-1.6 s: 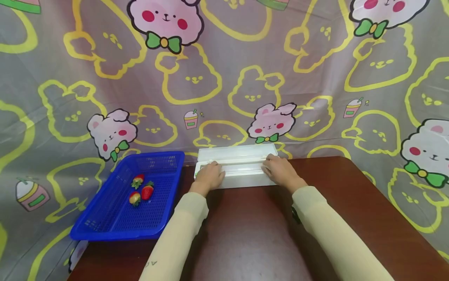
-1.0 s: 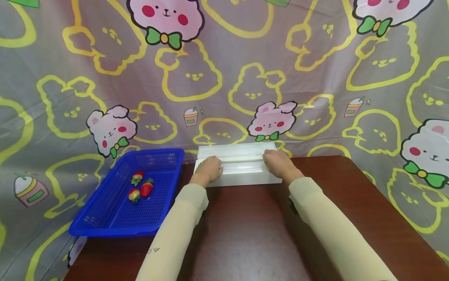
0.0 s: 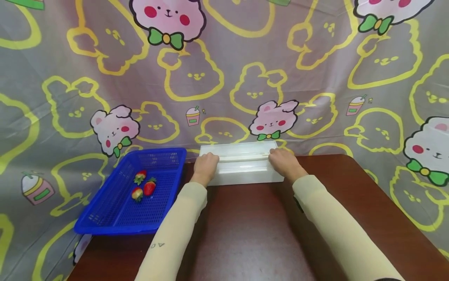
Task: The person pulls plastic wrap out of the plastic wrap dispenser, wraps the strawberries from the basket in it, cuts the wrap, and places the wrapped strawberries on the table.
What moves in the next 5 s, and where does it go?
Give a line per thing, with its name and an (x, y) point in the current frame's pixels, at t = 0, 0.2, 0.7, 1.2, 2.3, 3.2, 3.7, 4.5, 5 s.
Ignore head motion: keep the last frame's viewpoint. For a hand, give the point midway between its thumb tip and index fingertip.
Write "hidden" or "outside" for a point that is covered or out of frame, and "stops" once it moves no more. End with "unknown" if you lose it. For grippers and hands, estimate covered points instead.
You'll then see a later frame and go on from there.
clear plastic wrap sheet: (243, 165) (244, 165) (245, 166) (246, 168) (247, 184) (248, 198) (249, 203) (247, 209) (246, 212)
left hand: (214, 162) (213, 162) (210, 165) (207, 174) (204, 200) (206, 220) (206, 229) (214, 251) (216, 262)
right hand: (275, 160) (277, 161) (282, 164) (287, 169) (293, 194) (298, 211) (304, 222) (297, 241) (294, 255)

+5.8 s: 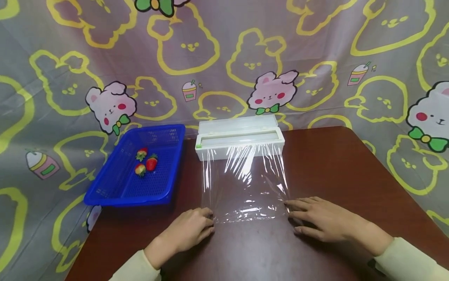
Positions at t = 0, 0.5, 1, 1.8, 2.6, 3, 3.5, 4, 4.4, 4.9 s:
left hand: (214, 229) (211, 228) (217, 205) (230, 176) (228, 177) (230, 176) (204, 154) (158, 141) (154, 159) (157, 165)
right hand: (291, 224) (294, 220) (282, 193) (260, 175) (265, 173) (263, 176) (267, 183) stops

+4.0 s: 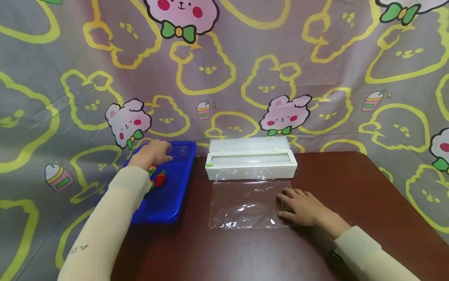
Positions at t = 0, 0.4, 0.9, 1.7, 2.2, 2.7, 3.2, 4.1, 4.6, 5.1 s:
red strawberry: (160, 180) (160, 180) (165, 180) (170, 161) (197, 161) (249, 189) (258, 199) stops
left hand: (170, 156) (164, 174) (167, 180) (170, 162) (201, 162) (250, 192) (261, 202) (252, 201) (250, 201) (222, 223)
right hand: (278, 205) (279, 208) (277, 207) (283, 199) (279, 191) (263, 191) (263, 203) (257, 201) (261, 199) (292, 221)

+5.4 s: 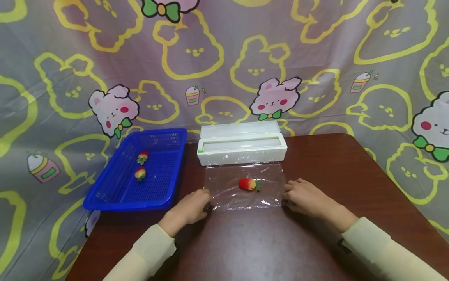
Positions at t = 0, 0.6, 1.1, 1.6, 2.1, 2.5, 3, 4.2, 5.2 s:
left hand: (207, 211) (206, 205) (207, 202) (207, 195) (208, 185) (209, 182) (210, 184) (233, 186) (229, 189)
right hand: (286, 203) (288, 200) (288, 198) (291, 192) (288, 182) (287, 181) (286, 183) (265, 185) (270, 189)

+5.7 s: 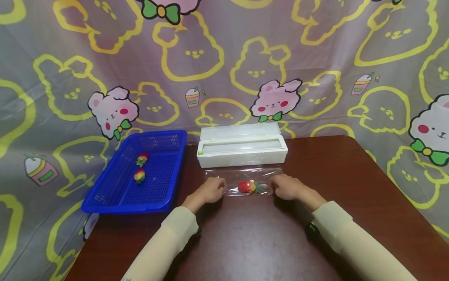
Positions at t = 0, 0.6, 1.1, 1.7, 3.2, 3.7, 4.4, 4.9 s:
left hand: (223, 190) (214, 191) (206, 195) (199, 199) (212, 195) (219, 194) stops
right hand: (276, 191) (285, 191) (291, 191) (293, 193) (285, 189) (285, 188) (278, 189) (268, 193)

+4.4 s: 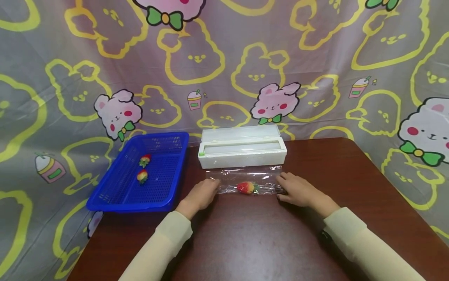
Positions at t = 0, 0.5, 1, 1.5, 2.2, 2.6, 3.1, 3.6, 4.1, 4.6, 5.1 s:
red strawberry: (246, 188) (246, 188) (246, 188) (246, 188) (246, 188) (246, 188) (247, 186) (246, 183) (246, 180) (246, 178) (245, 176)
left hand: (218, 189) (218, 192) (214, 193) (211, 193) (209, 193) (208, 191) (208, 188) (208, 183) (209, 180) (210, 179) (211, 177)
right hand: (277, 189) (268, 193) (271, 187) (279, 190) (282, 189) (282, 189) (282, 189) (282, 186) (283, 183) (283, 178) (282, 177)

